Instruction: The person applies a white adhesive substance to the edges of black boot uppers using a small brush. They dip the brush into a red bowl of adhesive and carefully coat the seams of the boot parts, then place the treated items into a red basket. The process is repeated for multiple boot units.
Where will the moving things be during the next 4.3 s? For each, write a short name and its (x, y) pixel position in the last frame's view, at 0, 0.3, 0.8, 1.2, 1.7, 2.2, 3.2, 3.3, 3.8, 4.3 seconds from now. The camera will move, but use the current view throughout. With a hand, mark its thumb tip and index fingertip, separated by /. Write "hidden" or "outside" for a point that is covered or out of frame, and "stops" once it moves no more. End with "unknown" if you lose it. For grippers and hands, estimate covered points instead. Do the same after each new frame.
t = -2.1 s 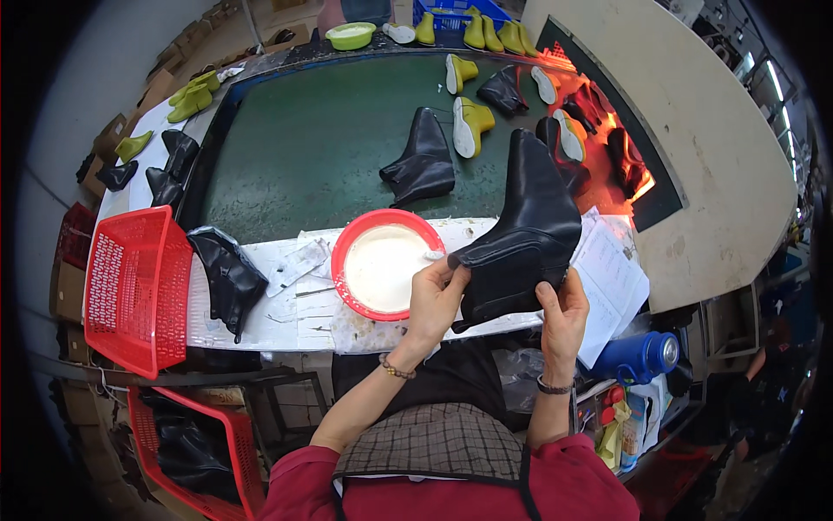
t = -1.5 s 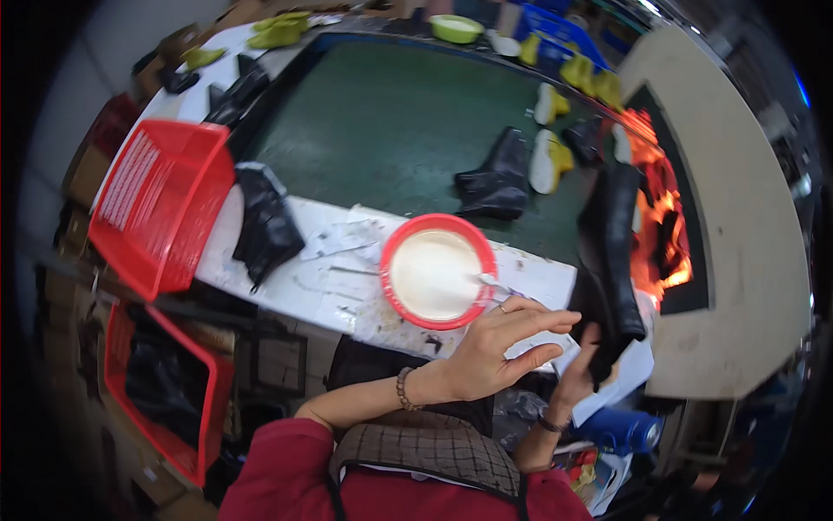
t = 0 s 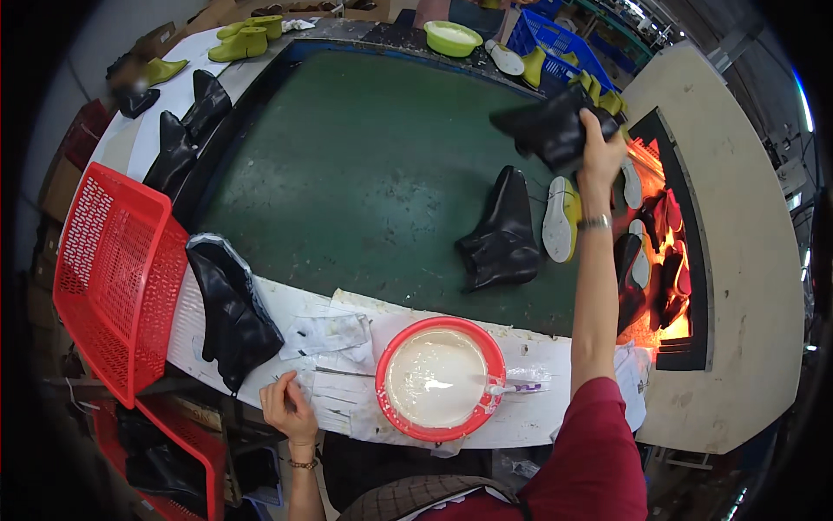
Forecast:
black boot upper: (553, 128) (529, 164) stops
black boot upper: (234, 317) (234, 317) (234, 317) (234, 317) (237, 297) (240, 327) (370, 423) (377, 428) (419, 450) (415, 446)
white and purple toothbrush: (517, 387) (517, 387) (517, 387) (515, 404) (507, 418) (488, 423) (516, 485) (516, 492) outside (511, 479)
left hand: (289, 381)/(292, 374) (290, 384)/(291, 376) (289, 371)/(292, 363) (292, 379)/(296, 371) (250, 352)/(208, 296) (243, 400)/(203, 340) (281, 425)/(298, 385) (287, 427)/(310, 389) (339, 464)/(377, 422) (344, 480)/(370, 433)
right hand: (582, 117)/(588, 118) (537, 169)/(551, 167) (537, 356)/(533, 346) (521, 383)/(523, 368) (521, 388)/(523, 376) (507, 383)/(512, 376) (511, 417)/(518, 408) (513, 416)/(520, 406) (504, 423)/(504, 413) (530, 364)/(530, 352)

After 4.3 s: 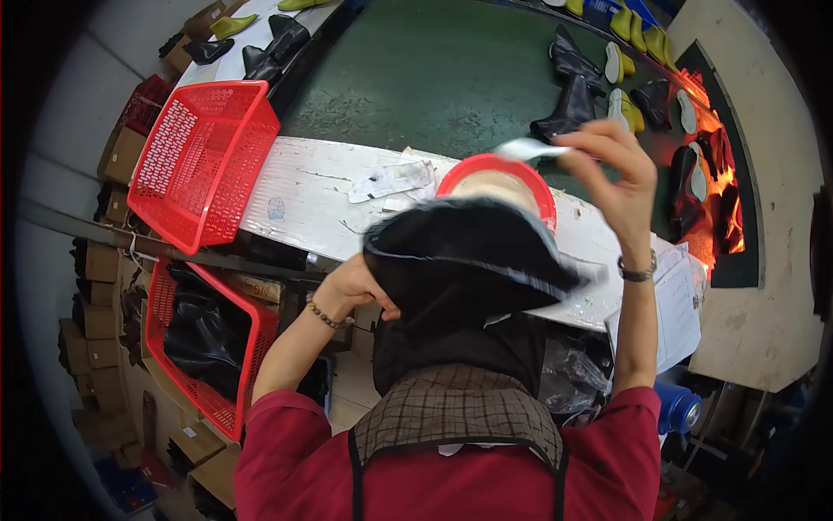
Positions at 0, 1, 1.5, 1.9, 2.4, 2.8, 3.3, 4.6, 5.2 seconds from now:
black boot upper: (466, 264) (357, 126) (445, 65) (463, 42) stops
black boot upper: (204, 339) (204, 339) (204, 339) (204, 339) (205, 334) (175, 275) (318, 207) (319, 196) (328, 196)
white and purple toothbrush: (536, 150) (562, 237) (557, 236) (559, 240) (559, 248) stops
left hand: (390, 308)/(425, 259) (356, 176)/(364, 161) (439, 87)/(448, 87) (438, 104)/(436, 81) (234, 350)/(200, 359) (179, 310)/(159, 302) (370, 255)/(357, 220) (302, 203)/(306, 209) (323, 196)/(323, 199)
right hand: (568, 157)/(564, 140) (586, 239)/(569, 236) (590, 244)/(572, 245) (600, 234)/(583, 237) (598, 225)/(582, 222) (619, 211)/(606, 192) (362, 259)/(360, 212) (328, 181)/(335, 186) (354, 178)/(354, 188)

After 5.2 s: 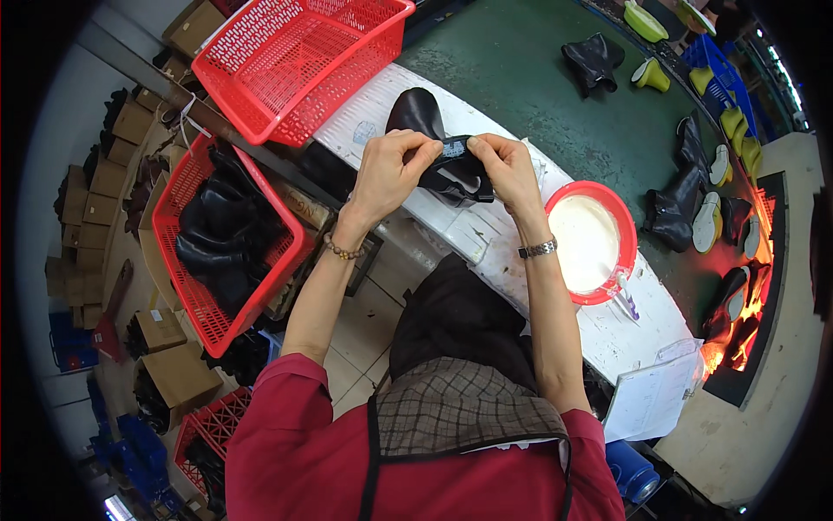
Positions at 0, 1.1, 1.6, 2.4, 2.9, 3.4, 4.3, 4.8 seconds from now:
black boot upper: (436, 146) (440, 167) (522, 267) (518, 257) (535, 236) (519, 200) (470, 121) (561, 210)
white and purple toothbrush: (626, 296) (626, 277) (627, 199) (624, 250) (612, 258) (639, 217) (608, 267) (642, 244)
left hand: (439, 145)/(432, 147) (445, 161)/(437, 129) (511, 274)/(510, 265) (512, 256)/(514, 241) (537, 227)/(530, 217) (514, 202)/(519, 172) (421, 160)/(432, 122) (495, 245)/(514, 195)
right hand: (470, 141)/(462, 149) (631, 292)/(636, 282) (584, 234)/(593, 217) (638, 268)/(641, 260) (627, 277)/(636, 263) (651, 244)/(656, 234) (620, 280)/(626, 274) (649, 267)/(653, 257)

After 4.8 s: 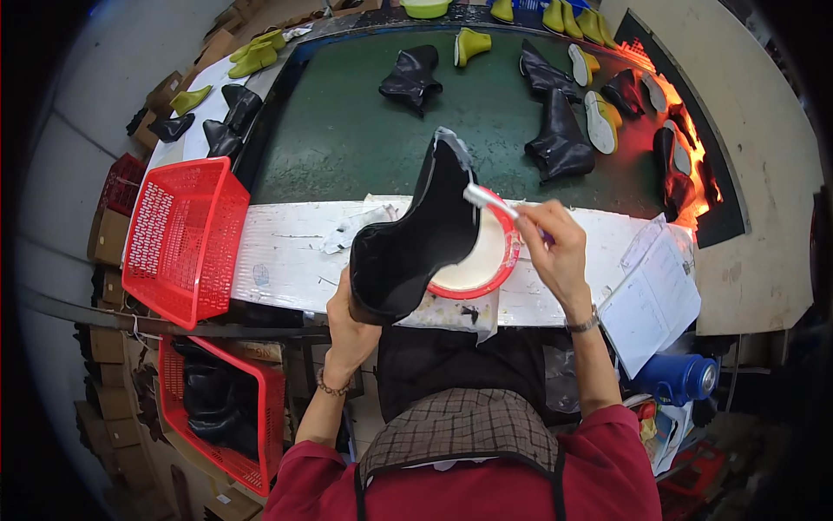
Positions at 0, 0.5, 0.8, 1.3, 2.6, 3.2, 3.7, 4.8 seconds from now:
black boot upper: (416, 237) (416, 226) (426, 224) (421, 202) (388, 271) (420, 287) (453, 323) (372, 213)
white and purple toothbrush: (501, 207) (490, 249) (502, 221) (462, 275) (484, 211) (461, 202) (434, 220) (529, 138)
left hand: (384, 302)/(367, 257) (398, 295)/(366, 257) (407, 281)/(364, 236) (400, 255)/(363, 215) (303, 307)/(315, 246) (334, 314)/(351, 274) (345, 331)/(380, 281) (338, 276)/(352, 249)
right hand: (522, 220)/(519, 209) (514, 261)/(513, 244) (518, 240)/(518, 224) (495, 281)/(493, 265) (516, 215)/(512, 204) (493, 203)/(490, 194) (465, 211)/(460, 200) (538, 159)/(529, 161)

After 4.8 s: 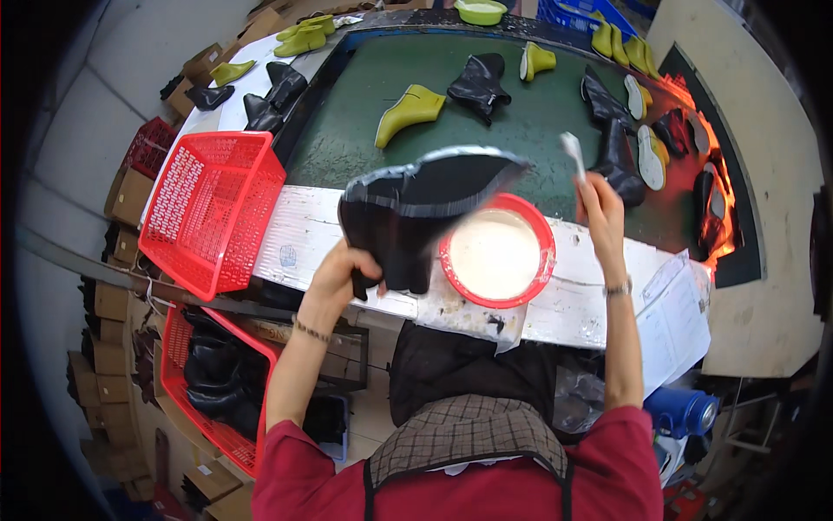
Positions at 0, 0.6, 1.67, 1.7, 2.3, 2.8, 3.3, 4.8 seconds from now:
black boot upper: (416, 211) (442, 150) (468, 152) stops
black boot upper: (224, 391) (224, 391) (174, 386) (170, 381) (329, 251) (339, 243) (430, 313) (373, 245)
white and purple toothbrush: (575, 159) (589, 220) (578, 221) (581, 222) (558, 251) (545, 262) (503, 251) (551, 246)
left hand: (373, 270)/(391, 245) (416, 183)/(411, 149) (189, 406)/(170, 395) (186, 408)/(162, 397) (297, 253)/(287, 230) (331, 241)/(315, 207) (418, 304)/(421, 279) (368, 311)/(349, 238)
right hand: (582, 181)/(572, 182) (587, 234)/(579, 237) (577, 245)/(574, 243) (578, 245)/(574, 243) (570, 259)/(572, 252) (566, 272)/(567, 264) (529, 253)/(530, 241) (565, 261)/(570, 257)

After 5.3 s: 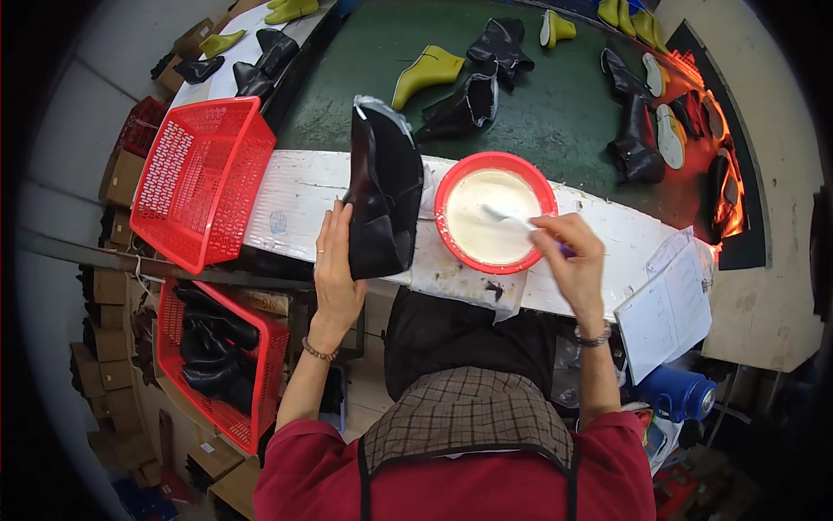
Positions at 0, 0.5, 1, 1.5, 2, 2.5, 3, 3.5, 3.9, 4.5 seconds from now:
black boot upper: (384, 193) (437, 222) (421, 158) (395, 176) (401, 242) (443, 259) (459, 271) (342, 130) (363, 52) (377, 45)
white and purple toothbrush: (521, 224) (524, 170) (481, 230) (517, 214) (478, 202) (480, 196) (446, 184) (560, 232) (567, 225) (574, 228)
left hand: (350, 268)/(346, 207) (391, 284)/(378, 232) (386, 234)/(367, 173) (337, 229)/(350, 180) (337, 262)/(347, 236) (371, 276)/(393, 248) (390, 290)/(410, 269) (338, 168)/(336, 172) (383, 77)/(372, 75) (226, 355)/(198, 376)
right hand: (535, 236)/(537, 221) (538, 183)/(540, 173) (504, 241)/(508, 224) (537, 224)/(536, 219) (511, 210)/(514, 195) (509, 196)/(507, 186) (486, 176)/(482, 162) (576, 227)/(568, 239) (585, 221)/(572, 229) (584, 227)/(573, 228)

